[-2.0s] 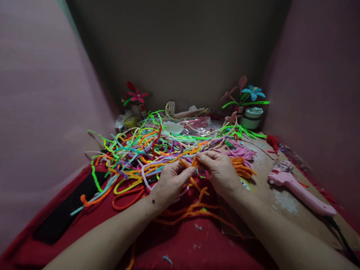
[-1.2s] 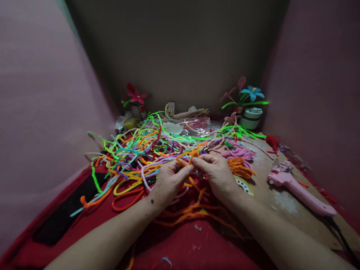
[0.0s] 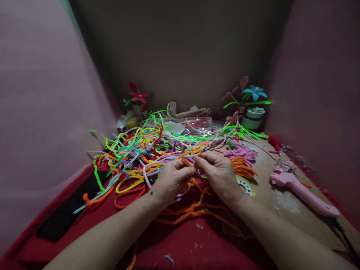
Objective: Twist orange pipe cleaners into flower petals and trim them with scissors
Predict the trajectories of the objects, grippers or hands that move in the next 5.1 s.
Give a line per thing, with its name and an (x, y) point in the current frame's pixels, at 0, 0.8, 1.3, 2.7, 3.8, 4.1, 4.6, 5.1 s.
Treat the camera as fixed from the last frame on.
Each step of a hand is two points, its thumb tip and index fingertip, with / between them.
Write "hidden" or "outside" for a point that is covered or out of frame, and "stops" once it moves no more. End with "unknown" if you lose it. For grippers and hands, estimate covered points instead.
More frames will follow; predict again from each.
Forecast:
orange pipe cleaner petal: (192, 163) (195, 156) (197, 159) (198, 160) (197, 160) (198, 159) (198, 156) (200, 156)
left hand: (197, 169)/(194, 172) (196, 164)/(192, 165) (193, 164)/(193, 167) (191, 170)/(189, 175) (192, 169)/(190, 178) (192, 170)/(188, 176) (188, 161)/(195, 169) (193, 169)/(191, 176)
right hand: (195, 158)/(195, 167) (193, 162)/(193, 161) (193, 165)/(194, 168) (193, 166)/(192, 168) (194, 166)/(190, 167) (195, 166)/(192, 168) (195, 160)/(194, 162) (195, 161)/(195, 164)

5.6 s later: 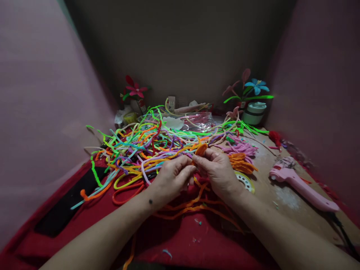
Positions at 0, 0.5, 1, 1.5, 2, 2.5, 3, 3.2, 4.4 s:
orange pipe cleaner petal: (201, 150) (199, 142) (238, 152) (242, 155) hidden hidden hidden hidden hidden
long orange pipe cleaner: (162, 209) (162, 209) (162, 209) (162, 209) (162, 209) (167, 201) (183, 143) (202, 150) (215, 141)
left hand: (195, 167)/(194, 175) (187, 155)/(188, 158) (226, 151)/(222, 156) (230, 146)/(228, 148) (177, 186)/(177, 187) (176, 197)/(173, 204) (183, 148)/(180, 151) (199, 159)/(193, 165) (182, 182)/(177, 185)
right hand: (193, 156)/(194, 159) (203, 147)/(199, 156) (184, 167)/(183, 166) (185, 167)/(181, 163) (192, 158)/(195, 167) (192, 159)/(195, 167) (207, 143)/(196, 144) (204, 144)/(200, 148) (243, 118)/(258, 125)

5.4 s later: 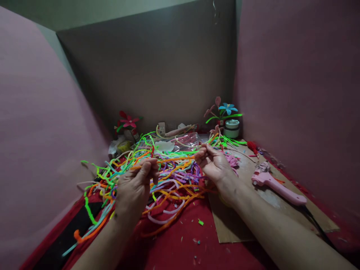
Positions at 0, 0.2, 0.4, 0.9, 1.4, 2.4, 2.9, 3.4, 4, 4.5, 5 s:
long orange pipe cleaner: (177, 159) (176, 162) (181, 167) (180, 165) (183, 164) (199, 210) (200, 208) (198, 201) (204, 213) (201, 217) (200, 213)
scissors with red and yellow handles: hidden hidden hidden hidden hidden hidden hidden (145, 181) (155, 165) (148, 165) (147, 166)
left hand: (152, 163)/(156, 163) (139, 155)/(145, 159) (145, 162)/(155, 161) (156, 172)/(167, 177) (164, 179)/(176, 175) (123, 223)/(125, 229) (76, 241)/(79, 237) (150, 194)/(144, 194) (174, 175)/(170, 175) (167, 177)/(166, 172) (165, 175)/(164, 171)
right hand: (206, 146)/(208, 146) (202, 148)/(204, 147) (200, 149)/(201, 149) (194, 154)/(191, 153) (189, 161)/(185, 161) (185, 174)/(181, 174) (184, 174)/(183, 173) (186, 166)/(185, 164) (175, 184)/(171, 186) (176, 189)/(177, 185) (177, 179)/(180, 179)

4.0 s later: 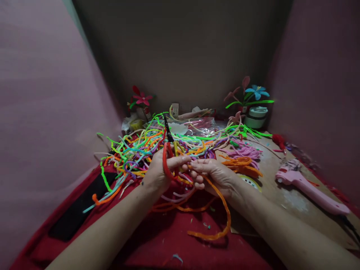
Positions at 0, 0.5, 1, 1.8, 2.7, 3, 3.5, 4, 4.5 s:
long orange pipe cleaner: (224, 202) (220, 206) (219, 202) (218, 201) (215, 198) (216, 191) (218, 188) stops
scissors with red and yellow handles: (170, 144) (163, 143) (162, 144) (169, 147) (174, 151) (183, 160) (186, 161) stops
left hand: (190, 158)/(186, 157) (182, 158)/(182, 153) (180, 156)/(179, 152) (189, 163)/(184, 160) (194, 166)/(192, 166) (184, 171)/(177, 168) (178, 171)/(179, 170) (174, 170)/(179, 170) (176, 169)/(178, 173)
right hand: (190, 167)/(185, 168) (191, 172)/(192, 168) (193, 162)/(195, 163) (196, 157)/(196, 158) (194, 159)/(193, 162) (199, 153)/(202, 153) (202, 150)/(204, 150) (201, 153)/(202, 152) (201, 155)/(204, 153)

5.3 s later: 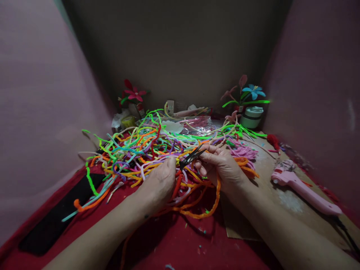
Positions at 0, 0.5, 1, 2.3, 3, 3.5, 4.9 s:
scissors with red and yellow handles: (182, 164) (178, 160) (178, 162) (178, 162) (179, 163) (166, 151) (168, 153)
left hand: (176, 173)/(177, 173) (169, 168)/(169, 172) (165, 170)/(170, 172) (163, 171)/(170, 173) (165, 170)/(169, 173) (181, 164)/(172, 160) (174, 168)/(169, 161)
right hand: (199, 153)/(199, 154) (198, 151)/(200, 152) (199, 152)/(197, 153) (199, 156)/(194, 156) (198, 156)/(199, 159) (195, 158)/(195, 160) (189, 162)/(191, 166)

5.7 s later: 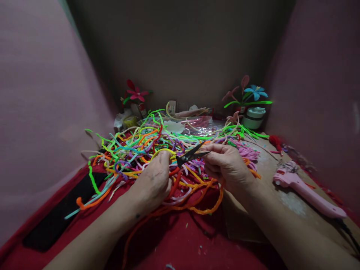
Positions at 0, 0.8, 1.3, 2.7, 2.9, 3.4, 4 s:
long orange pipe cleaner: (221, 195) (222, 196) (221, 197) (220, 202) (220, 204) (218, 198) (219, 199)
scissors with red and yellow handles: (180, 161) (180, 162) (179, 161) (161, 149) (165, 150) (180, 162) (179, 162)
left hand: (166, 174)/(173, 165) (163, 172)/(171, 169) (164, 172)/(171, 169) (181, 163)/(176, 155) (179, 164)/(176, 158) (166, 173)/(172, 171) (166, 173)/(172, 172)
right hand: (201, 157)/(201, 154) (201, 158)/(203, 156) (200, 155)/(204, 156) (193, 160)/(196, 165) (190, 162)/(193, 167) (199, 154)/(199, 153) (198, 154)/(198, 155)

